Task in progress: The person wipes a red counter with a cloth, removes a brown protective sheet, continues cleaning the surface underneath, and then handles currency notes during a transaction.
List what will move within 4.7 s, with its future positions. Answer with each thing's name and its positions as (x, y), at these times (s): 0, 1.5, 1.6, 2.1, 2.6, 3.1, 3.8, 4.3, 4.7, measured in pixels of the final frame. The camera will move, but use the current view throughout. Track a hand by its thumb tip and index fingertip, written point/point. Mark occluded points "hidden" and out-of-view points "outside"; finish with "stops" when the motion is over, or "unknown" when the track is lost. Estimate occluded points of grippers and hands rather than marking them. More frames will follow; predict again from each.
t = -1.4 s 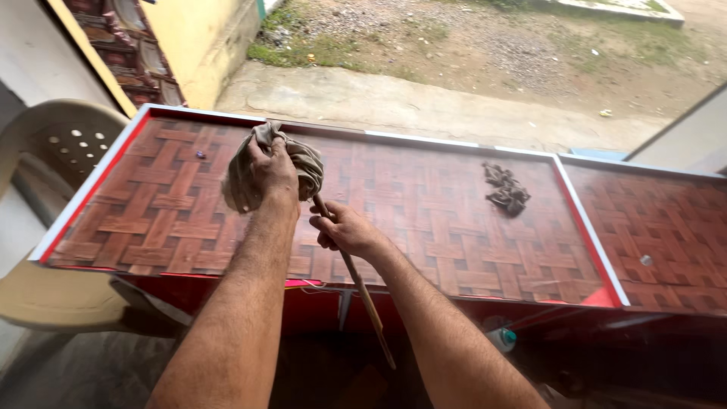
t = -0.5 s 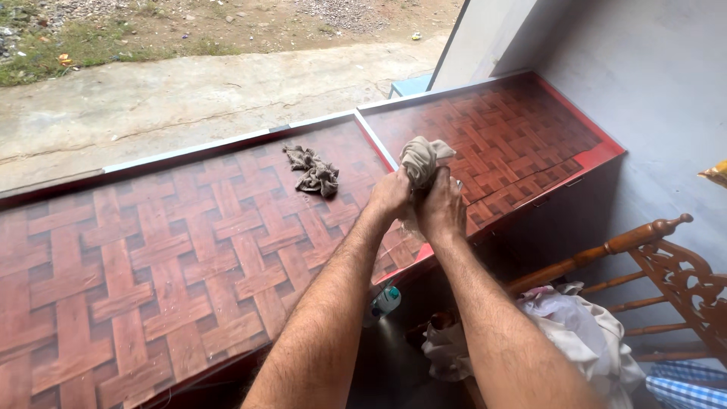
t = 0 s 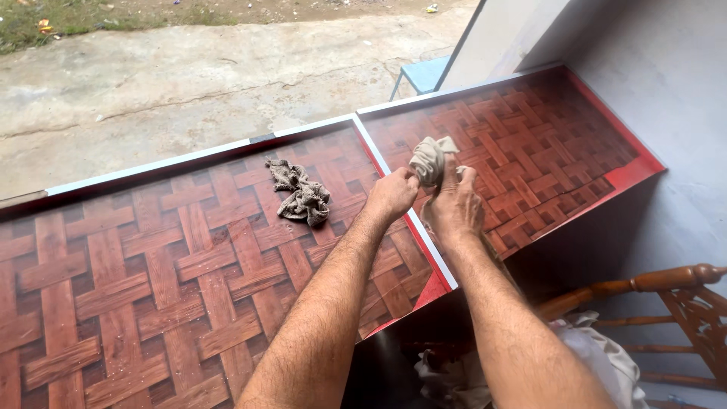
beige cloth duster on a wooden stick: (436, 187) (460, 184) stops
small grey-brown rag: (299, 193) (307, 180) (300, 181) (298, 173) (295, 164) (318, 161) (335, 158) (344, 168) (379, 191)
left hand: (413, 180)/(411, 179) (286, 204)/(268, 179) (277, 209)/(273, 189) (282, 196)/(276, 174) (285, 187)/(276, 169) (292, 187)/(277, 171) (288, 185)/(274, 173) (296, 182)/(287, 178) (320, 200)/(305, 183)
right hand: (438, 193)/(446, 154) (351, 169)/(349, 150) (328, 177)/(328, 162) (296, 205)/(292, 181) (294, 192)/(289, 172) (320, 181)/(315, 160) (331, 170)/(332, 154) (345, 181)/(343, 161) (374, 199)/(381, 174)

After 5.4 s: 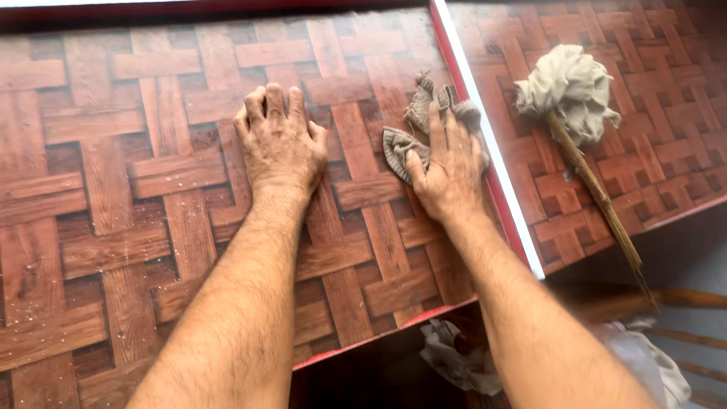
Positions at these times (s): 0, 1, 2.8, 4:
small grey-brown rag: (436, 134) (340, 160) (214, 34) (199, 26)
left hand: (306, 128)/(290, 95) (274, 112)/(266, 82) (11, 168)/outside outside
right hand: (413, 156)/(440, 106) (299, 191)/(319, 127) (164, 27)/(197, 40) (156, 45)/(164, 18)

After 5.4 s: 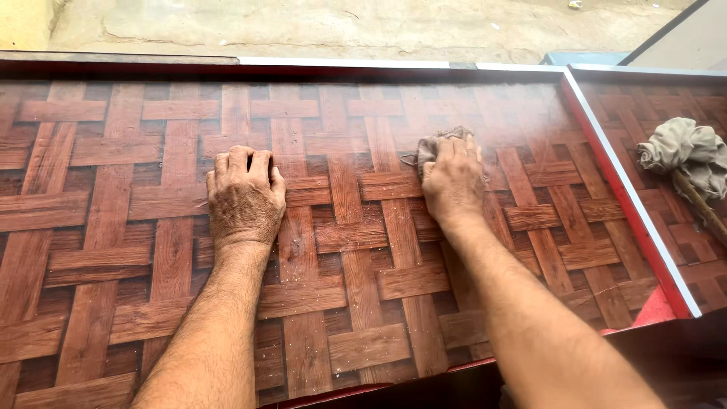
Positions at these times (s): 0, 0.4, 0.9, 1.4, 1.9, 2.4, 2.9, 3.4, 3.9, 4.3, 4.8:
small grey-brown rag: (448, 153) (327, 244) (428, 249) (534, 248) (613, 272) (590, 274) (315, 261) (276, 224) (257, 175) (157, 157) (353, 114)
left hand: (274, 169)/(267, 160) (261, 180)/(248, 171) (387, 245)/(378, 214) (385, 237)/(376, 206) (388, 229)/(379, 212) (387, 223)/(388, 206) (201, 282)/(197, 257) (201, 301)/(190, 272) (196, 299)/(185, 265) (172, 240)/(173, 247) (156, 203)/(144, 168)
right hand: (418, 153)/(425, 147) (334, 266)/(332, 234) (416, 265)/(422, 239) (515, 249)/(515, 236) (551, 260)/(543, 253) (537, 257)/(548, 245) (291, 295)/(300, 253) (252, 254)/(263, 214) (221, 195)/(240, 159) (146, 187)/(142, 151) (328, 117)/(339, 111)

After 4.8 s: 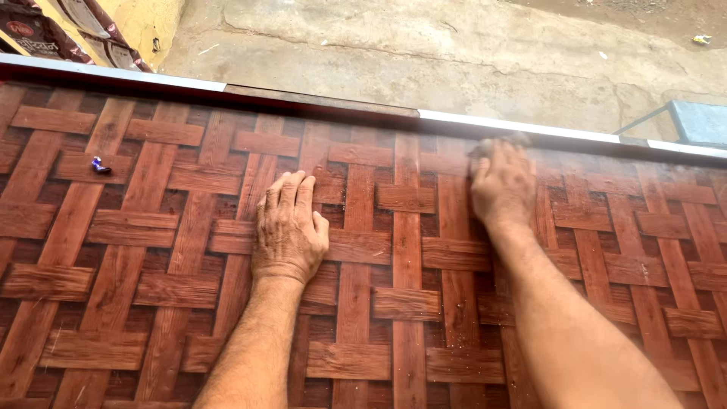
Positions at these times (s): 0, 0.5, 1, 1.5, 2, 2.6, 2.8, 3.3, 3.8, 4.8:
small grey-brown rag: (500, 153) (351, 146) (382, 137) (486, 148) (285, 125) (124, 108) (48, 112) (232, 127) (21, 95) (13, 112)
left hand: (316, 210)/(312, 175) (297, 204)/(304, 184) (298, 196)/(302, 174) (294, 192)/(294, 168) (230, 181)/(227, 163) (70, 211)/(57, 194) (68, 220)/(65, 201) (22, 213)/(10, 188) (33, 186)/outside (1, 193)/outside
right hand: (475, 153)/(482, 146) (340, 153)/(342, 133) (374, 136)/(374, 135) (459, 136)/(469, 133) (278, 138)/(288, 113) (106, 131)/(118, 101) (32, 143)/(33, 111) (197, 127)/(230, 117) (3, 120)/(10, 96) outside

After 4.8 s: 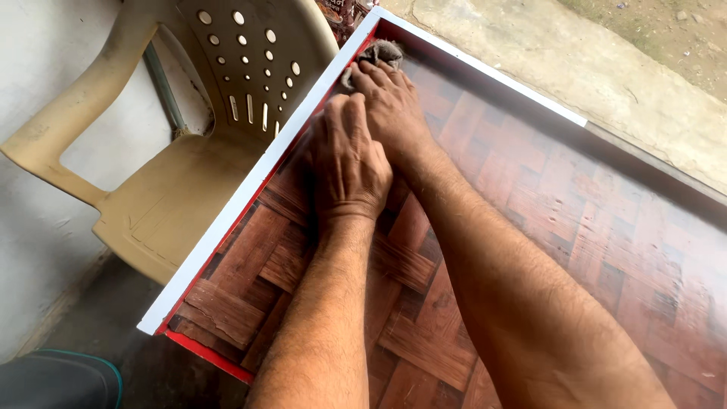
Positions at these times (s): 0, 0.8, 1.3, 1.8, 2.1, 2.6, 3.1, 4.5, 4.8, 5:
small grey-brown rag: (375, 64) (378, 124) (585, 242) outside (568, 268) (657, 331) outside (703, 382) (635, 348) (590, 326)
left hand: (358, 137)/(354, 98) (346, 156)/(318, 122) (429, 193)/(437, 169) (532, 244)/(507, 197) (522, 240)/(502, 197) (557, 291)/(543, 253) (562, 299)/(549, 253) (638, 316)/(548, 250) (632, 256)/(557, 212) (601, 191)/(554, 168)
right hand: (336, 105)/(347, 69) (356, 161)/(367, 124) (551, 245)/(568, 219) (695, 297)/(691, 289) (551, 296)/(566, 264) (637, 349)/(647, 318) outside (668, 368)/(662, 341) (525, 305)/(519, 276) (478, 272)/(471, 256)

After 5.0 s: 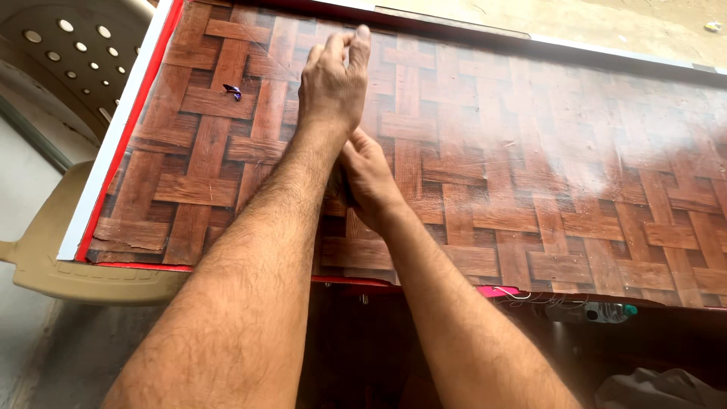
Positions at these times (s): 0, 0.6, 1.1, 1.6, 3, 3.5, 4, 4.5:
small grey-brown rag: (430, 147) (314, 135) (270, 105) (271, 91) (291, 168) (454, 208) (629, 231) outside
left hand: (368, 34)/(357, 41) (279, 106)/(249, 94) (249, 96)/(202, 86) (205, 74)/(175, 64) (266, 159)/(254, 129) (400, 196)/(405, 168) (510, 205)/(515, 180) (608, 222)/(586, 186)
right hand: (338, 142)/(336, 136) (269, 183)/(261, 147) (269, 117)/(307, 84) (238, 117)/(268, 75) (302, 221)/(295, 184) (449, 231)/(456, 210) (627, 251)/(622, 230) outside

